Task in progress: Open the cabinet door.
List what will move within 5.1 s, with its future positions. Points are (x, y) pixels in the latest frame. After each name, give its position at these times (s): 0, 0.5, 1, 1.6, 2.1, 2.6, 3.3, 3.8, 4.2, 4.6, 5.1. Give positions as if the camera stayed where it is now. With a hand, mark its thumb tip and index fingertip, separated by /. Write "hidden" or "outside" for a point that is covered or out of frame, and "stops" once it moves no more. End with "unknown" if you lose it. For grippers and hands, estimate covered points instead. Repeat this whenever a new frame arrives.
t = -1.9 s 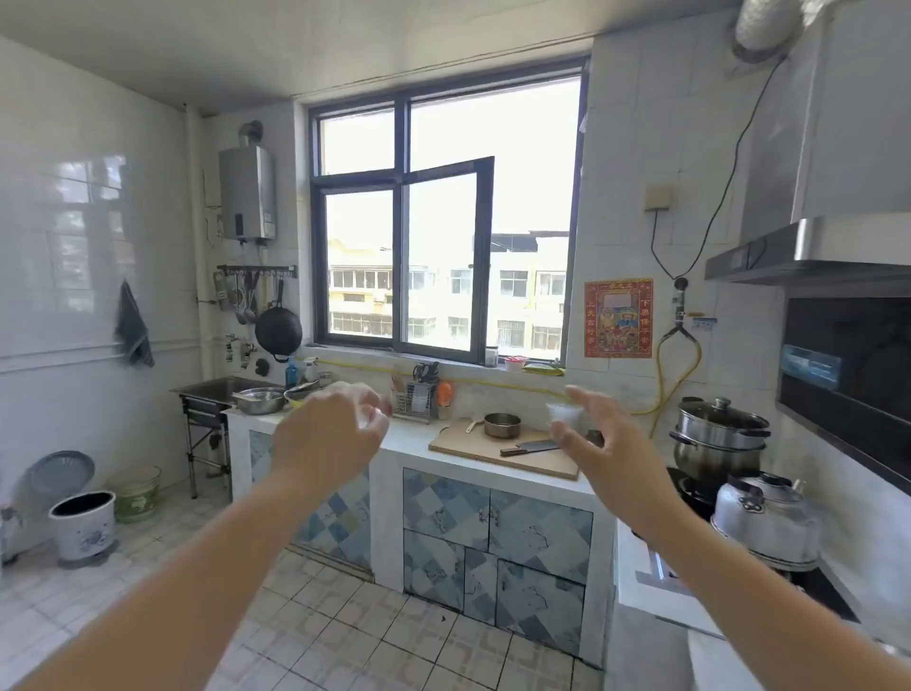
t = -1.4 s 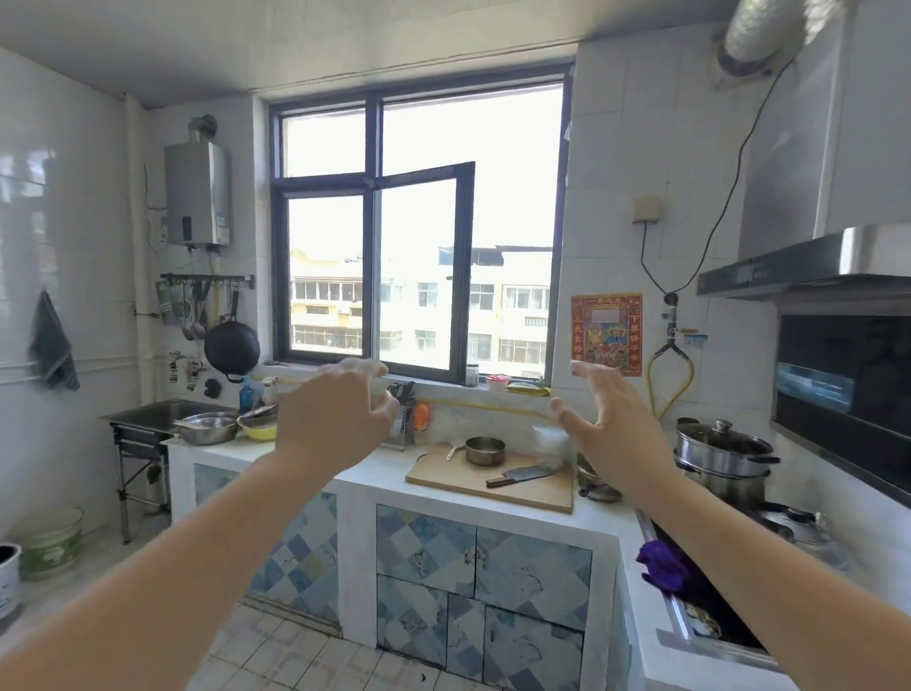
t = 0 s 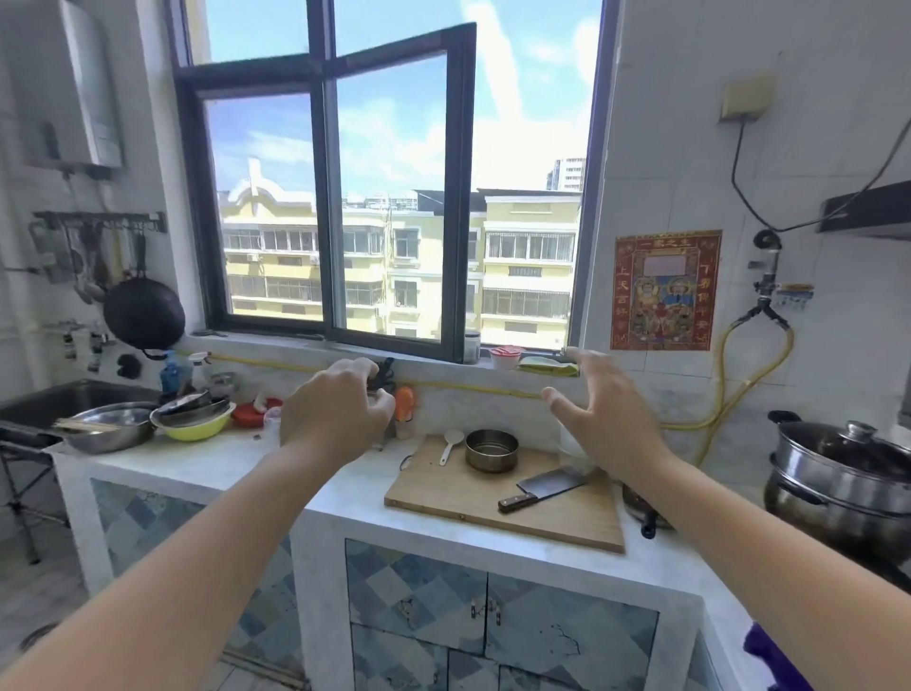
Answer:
blue patterned cabinet door: (416, 596) (416, 596) (416, 596) (416, 596) (412, 592) (407, 592) (387, 605) (359, 629) (344, 643) (337, 644) (310, 650)
blue patterned cabinet door: (569, 633) (569, 633) (569, 633) (569, 633) (567, 633) (575, 643) (596, 674) outside outside outside outside
left hand: (381, 385)/(373, 371) (397, 399)/(393, 391) (408, 479)/(406, 472) (455, 569)/(447, 579) (478, 606)/(474, 603) (474, 619)/(473, 608) (433, 687)/(432, 672) outside outside outside outside
right hand: (545, 387)/(565, 343) (502, 421)/(520, 394) (488, 506)/(509, 492) (488, 598)/(503, 591) (491, 615)/(496, 607) (485, 629)/(497, 621) outside outside outside outside outside

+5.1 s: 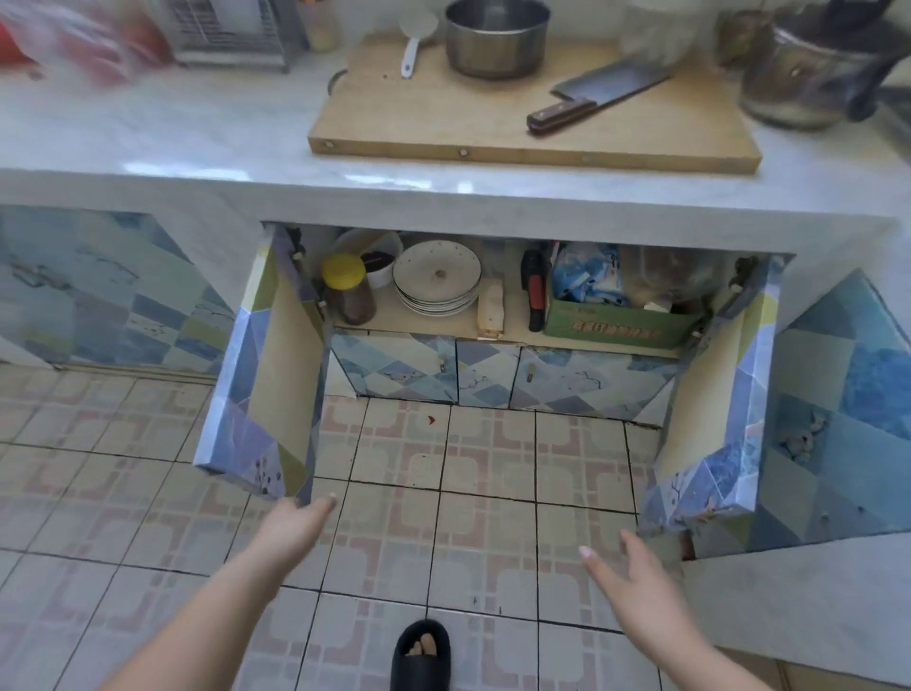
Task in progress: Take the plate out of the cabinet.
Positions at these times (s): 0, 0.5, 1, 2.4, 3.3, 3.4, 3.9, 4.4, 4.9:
white plate with dotted rim and cartoon print: (437, 271) (437, 271) (437, 271) (437, 276) (435, 279) (432, 286) (413, 323) (390, 280) (144, 131)
left hand: (335, 493)/(307, 501) (362, 368)/(333, 360) (368, 328)/(351, 320) (418, 292)/(407, 274) (413, 304)/(401, 278) (409, 312)/(398, 284) (381, 354)/(372, 321) (341, 338)/(325, 275) (37, 295)/outside
right hand: (581, 547)/(619, 525) (493, 400)/(525, 369) (467, 337)/(497, 316) (458, 284)/(465, 274) (465, 292)/(470, 272) (461, 300)/(466, 281) (450, 341)/(459, 318) (442, 313)/(470, 262) (227, 213)/(387, 66)

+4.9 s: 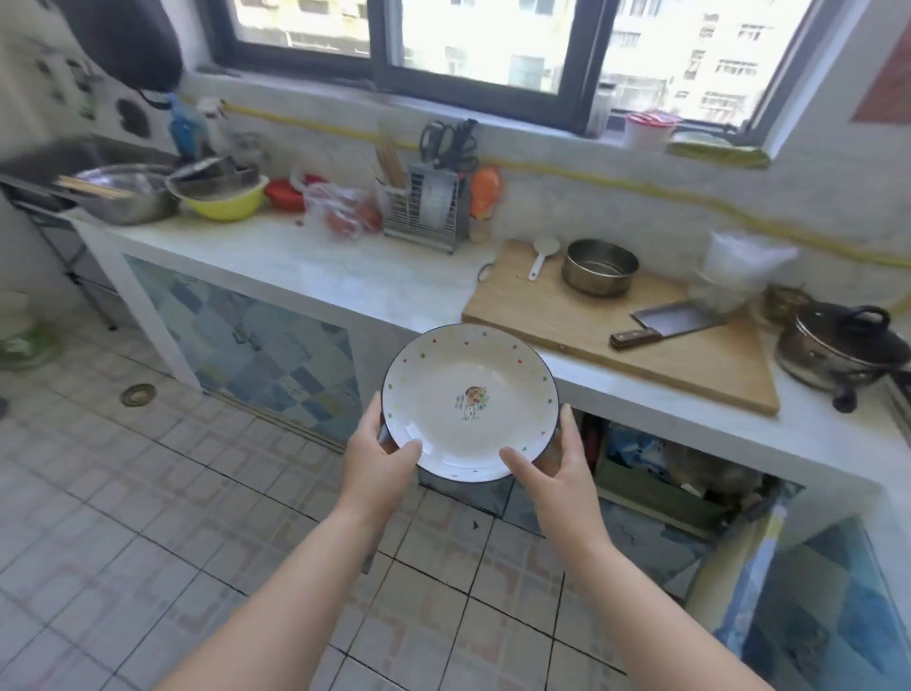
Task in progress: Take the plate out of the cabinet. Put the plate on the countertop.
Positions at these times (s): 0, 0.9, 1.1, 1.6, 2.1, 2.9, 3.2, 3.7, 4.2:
white plate with dotted rim and cartoon print: (470, 402) (189, 253) (176, 234) (209, 196) (263, 184) (325, 215) (334, 227) stops
left hand: (416, 448)/(413, 388) (136, 292)/(142, 243) (127, 270)/(128, 223) (176, 222)/(176, 192) (238, 206)/(243, 186) (307, 241)/(317, 224) (314, 252)/(324, 237) (317, 260)/(326, 241) (317, 261)/(325, 240)
right hand: (501, 448)/(558, 393) (208, 289)/(271, 249) (196, 266)/(259, 233) (227, 217)/(273, 195) (279, 205)/(314, 193) (338, 247)/(368, 239) (346, 263)/(376, 255) (349, 269)/(369, 250) (351, 271)/(374, 257)

